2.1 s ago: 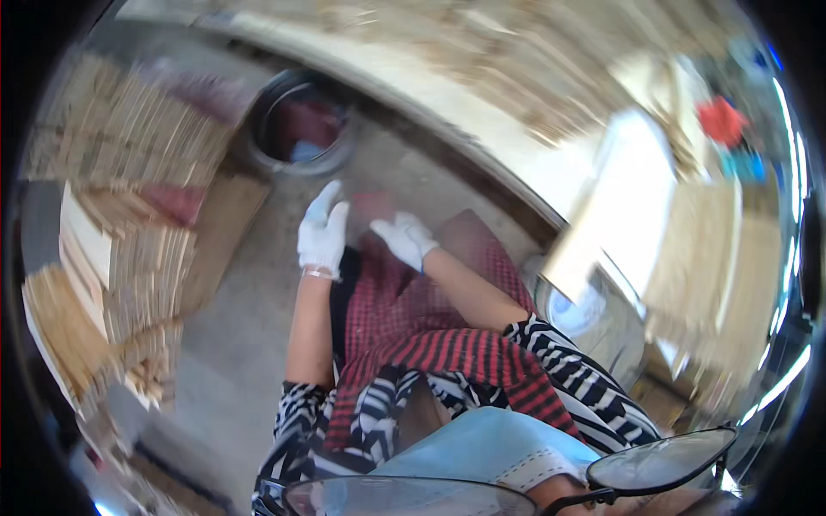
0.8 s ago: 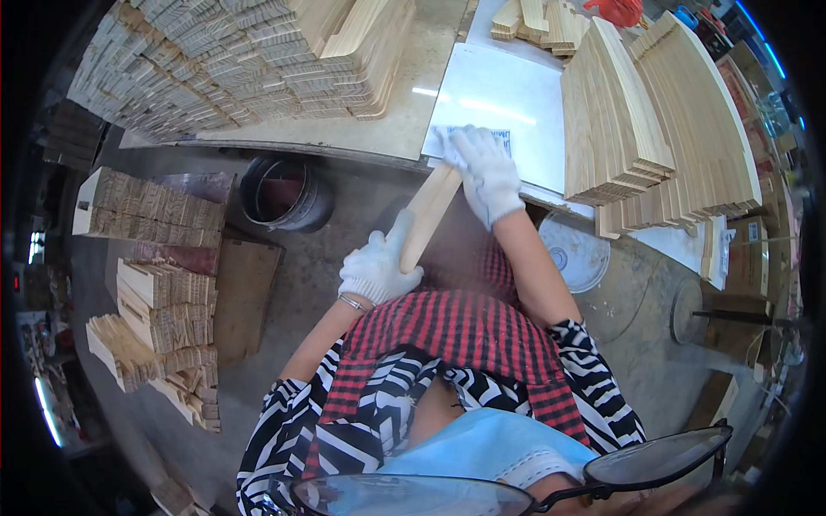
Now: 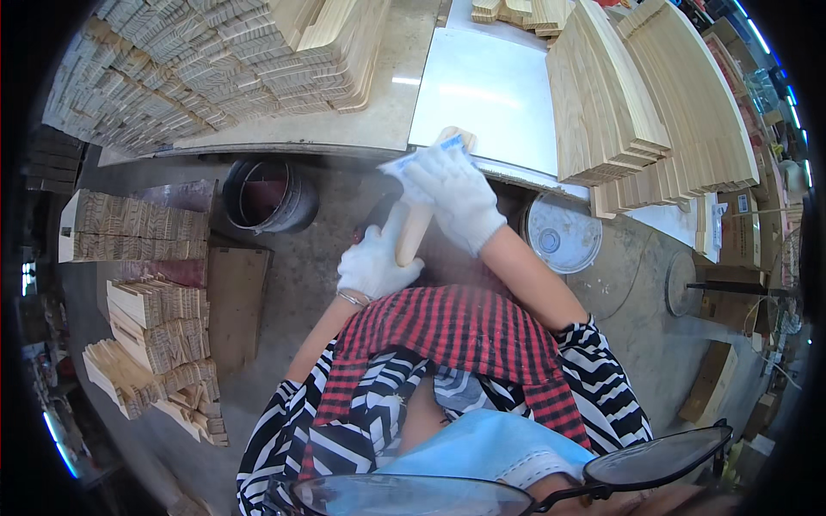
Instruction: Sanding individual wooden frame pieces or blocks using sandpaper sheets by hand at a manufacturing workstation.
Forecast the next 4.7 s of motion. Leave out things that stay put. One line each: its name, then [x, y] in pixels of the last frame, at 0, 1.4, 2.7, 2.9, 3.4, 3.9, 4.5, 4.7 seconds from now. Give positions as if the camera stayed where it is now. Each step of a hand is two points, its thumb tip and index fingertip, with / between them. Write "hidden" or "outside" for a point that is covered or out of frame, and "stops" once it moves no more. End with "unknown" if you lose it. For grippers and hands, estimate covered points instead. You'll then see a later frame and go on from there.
red sandpaper sheet with blue printed back: [419, 163] [502, 136] [481, 154] [495, 179] [474, 150] [477, 137] [483, 131] [420, 238]
notched pale wooden frame piece: [421, 219] [430, 201] [440, 203] [439, 202] [434, 201] [411, 205] [414, 198] [424, 180]
left hand: [415, 265]/[395, 205] [431, 247]/[399, 201] [440, 250]/[408, 197] [442, 247]/[410, 198] [437, 251]/[405, 197] [389, 222]/[419, 220] [392, 200]/[424, 214] [411, 198]/[419, 191]
right hand: [434, 184]/[419, 162] [500, 153]/[501, 133] [497, 180]/[484, 134] [503, 196]/[490, 151] [483, 178]/[467, 132] [470, 155]/[457, 108] [472, 154]/[457, 114] [414, 238]/[387, 216]

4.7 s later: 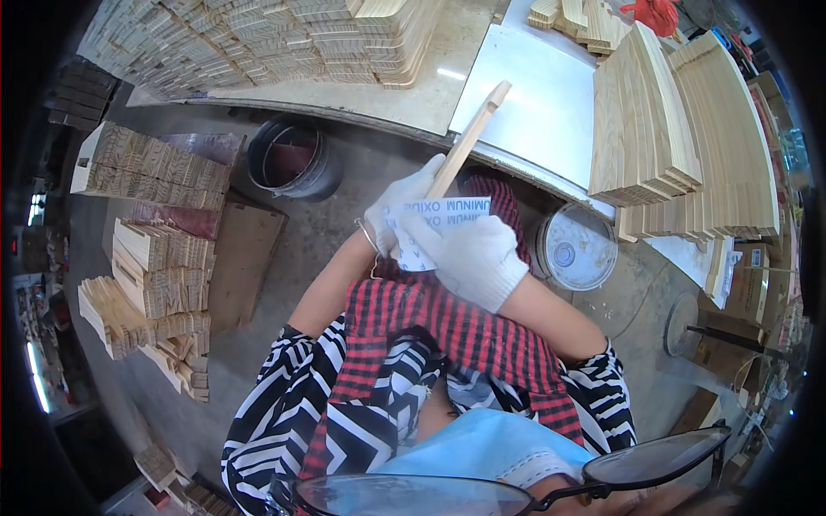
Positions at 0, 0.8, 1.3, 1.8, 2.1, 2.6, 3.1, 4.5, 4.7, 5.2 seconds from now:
red sandpaper sheet with blue printed back: [440, 224] [434, 153] [447, 195] [544, 209] [568, 226] [489, 220] [563, 179] [528, 167] [555, 163] [544, 166]
notched pale wooden frame piece: [450, 169] [454, 135] [480, 84] [587, 119] [622, 144] [599, 143] [532, 57] [478, 57] [487, 57] [496, 69]
left hand: [437, 184]/[444, 178] [422, 132]/[457, 141] [433, 98]/[493, 130] [558, 150]/[569, 102] [581, 183]/[598, 115] [527, 189]/[571, 100] [530, 108]/[496, 27] [495, 83]/[484, 74] [497, 101]/[490, 84] [495, 135]/[496, 110]
right hand: [434, 223]/[411, 197] [444, 190]/[433, 145] [433, 235]/[435, 180] [539, 243]/[526, 218] [569, 261]/[559, 240] [499, 257]/[502, 221] [551, 208]/[552, 193] [519, 186]/[520, 148] [550, 180]/[558, 151] [519, 178]/[513, 142]

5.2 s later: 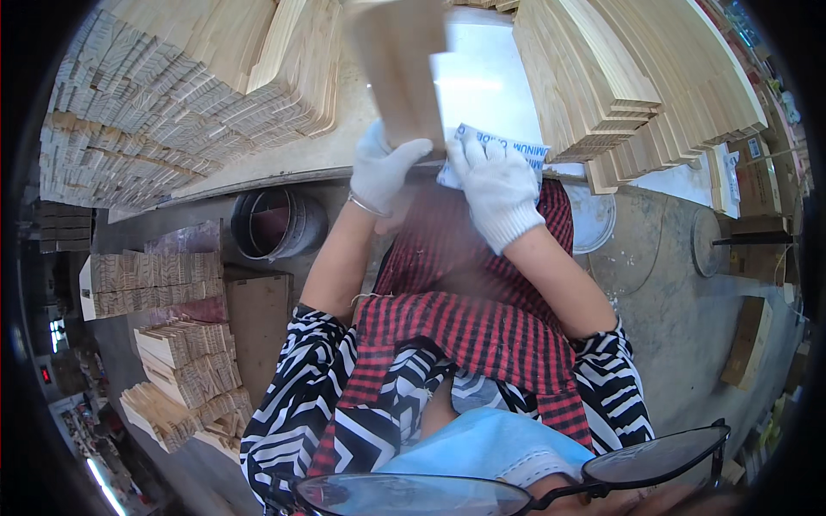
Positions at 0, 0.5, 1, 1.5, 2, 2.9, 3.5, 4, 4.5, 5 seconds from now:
red sandpaper sheet with blue printed back: [496, 152] [491, 140] [487, 128] [479, 155] [494, 128] [469, 98] [490, 122] [475, 124] [517, 72] [510, 130]
notched pale wooden frame piece: [404, 77] [392, 88] [397, 89] [396, 86] [396, 84] [387, 48] [380, 42] [368, 38] [361, 56] [380, 65]
left hand: [428, 144]/[422, 117] [419, 155]/[413, 134] [423, 149]/[414, 128] [422, 149]/[416, 130] [415, 107]/[443, 85] [417, 70]/[447, 66] [414, 54]/[425, 34] [406, 50]/[437, 41] [397, 54]/[429, 44] [409, 64]/[443, 63]
right hand: [475, 174]/[456, 140] [469, 158]/[466, 139] [459, 153]/[459, 129] [465, 183]/[459, 160] [483, 145]/[481, 107] [473, 135]/[468, 103] [465, 139]/[446, 102] [443, 157]/[424, 122] [502, 105]/[489, 60] [522, 146]/[517, 106]

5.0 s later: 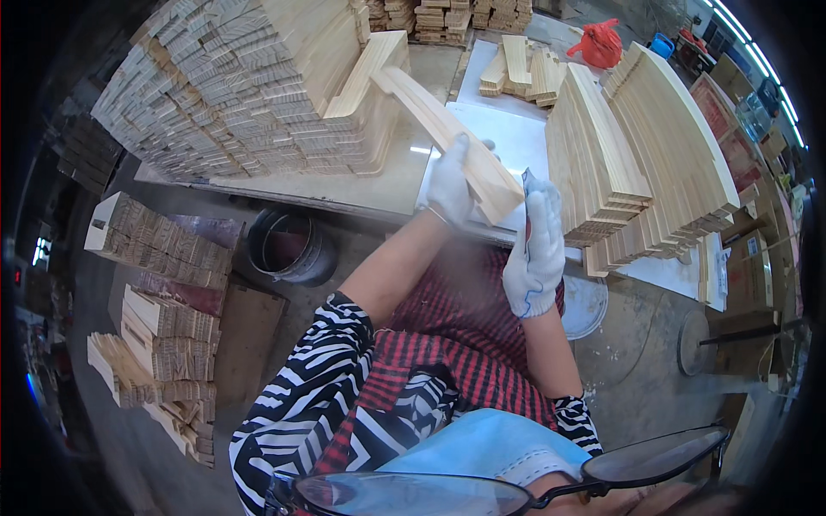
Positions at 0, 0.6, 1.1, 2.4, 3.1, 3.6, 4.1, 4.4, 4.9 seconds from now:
red sandpaper sheet with blue printed back: [528, 206] [526, 161] [520, 162] [501, 163] [503, 198] [496, 160] [488, 202] [482, 192] [470, 217]
notched pale wooden frame piece: [448, 134] [436, 182] [409, 153] [385, 66] [352, 82] stops
notched pale wooden frame piece: [613, 129] [613, 129] [613, 129] [613, 129] [582, 130] [447, 243] [447, 255] [443, 253] [447, 267]
left hand: [460, 138]/[485, 144] [476, 172]/[499, 184] [424, 169]/[418, 132] [411, 57]/[395, 36] [587, 115]/[560, 77] [443, 282]/[428, 224] [449, 286]/[429, 233] [446, 291]/[425, 236] [448, 291]/[432, 242]
right hand: [534, 222]/[537, 188] [514, 177]/[523, 139] [508, 173]/[515, 158] [494, 175]/[504, 156] [493, 207]/[499, 186] [492, 179]/[493, 151] [474, 218]/[464, 188] [468, 208]/[459, 180] [457, 241]/[443, 209]

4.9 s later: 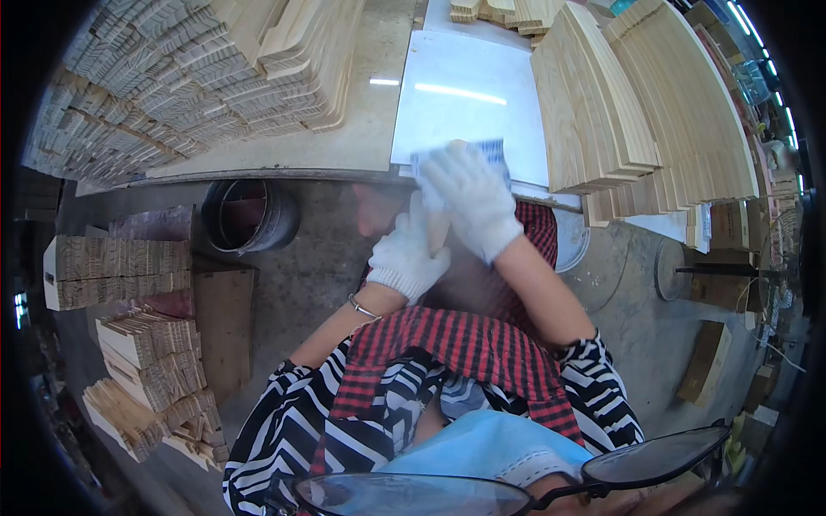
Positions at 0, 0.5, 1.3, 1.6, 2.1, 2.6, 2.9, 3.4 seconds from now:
red sandpaper sheet with blue printed back: [460, 165] [462, 153] [459, 137] [514, 155] [495, 171] [506, 187] [495, 160] [494, 203]
notched pale wooden frame piece: [438, 226] [431, 217] [425, 229] [421, 209] [429, 214] [426, 213] [424, 215] [430, 234]
left hand: [439, 249]/[414, 194] [442, 239]/[417, 192] [404, 230]/[451, 232] [434, 229]/[419, 185] [447, 228]/[410, 171] [446, 225]/[410, 173] [451, 209]/[414, 161] [455, 234]/[425, 178]
right hand: [446, 194]/[427, 158] [483, 167]/[481, 130] [446, 158]/[443, 126] [491, 170]/[488, 137] [470, 194]/[464, 154] [494, 207]/[509, 164] [486, 178]/[492, 146] [487, 221]/[494, 180]

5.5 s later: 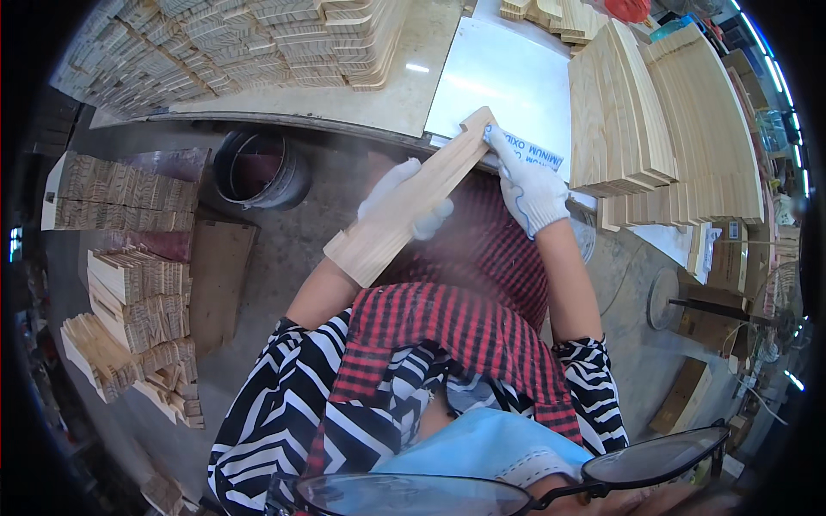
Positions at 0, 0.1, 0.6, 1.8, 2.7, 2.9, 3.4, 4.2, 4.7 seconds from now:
red sandpaper sheet with blue printed back: [525, 150] [509, 138] [452, 172] [538, 187] [531, 137] [503, 128] [498, 151] [540, 125] [510, 104]
notched pale wooden frame piece: [416, 196] [412, 197] [408, 169] [441, 42] [476, 48] [465, 48] [453, 48] [416, 102] [431, 131]
left hand: [412, 160]/[451, 175] [407, 162]/[448, 176] [407, 129]/[448, 135] [468, 47]/[403, 1] [497, 75]/[480, 59] [483, 59]/[464, 43] [474, 54]/[453, 43] [444, 111]/[423, 92] [432, 155]/[431, 104]
right hand: [500, 167]/[486, 129] [490, 159]/[473, 115] [449, 187]/[427, 145] [521, 200]/[522, 179] [517, 147]/[528, 117] [477, 134]/[487, 97] [482, 167]/[479, 133] [523, 130]/[533, 126] [489, 106]/[491, 89]

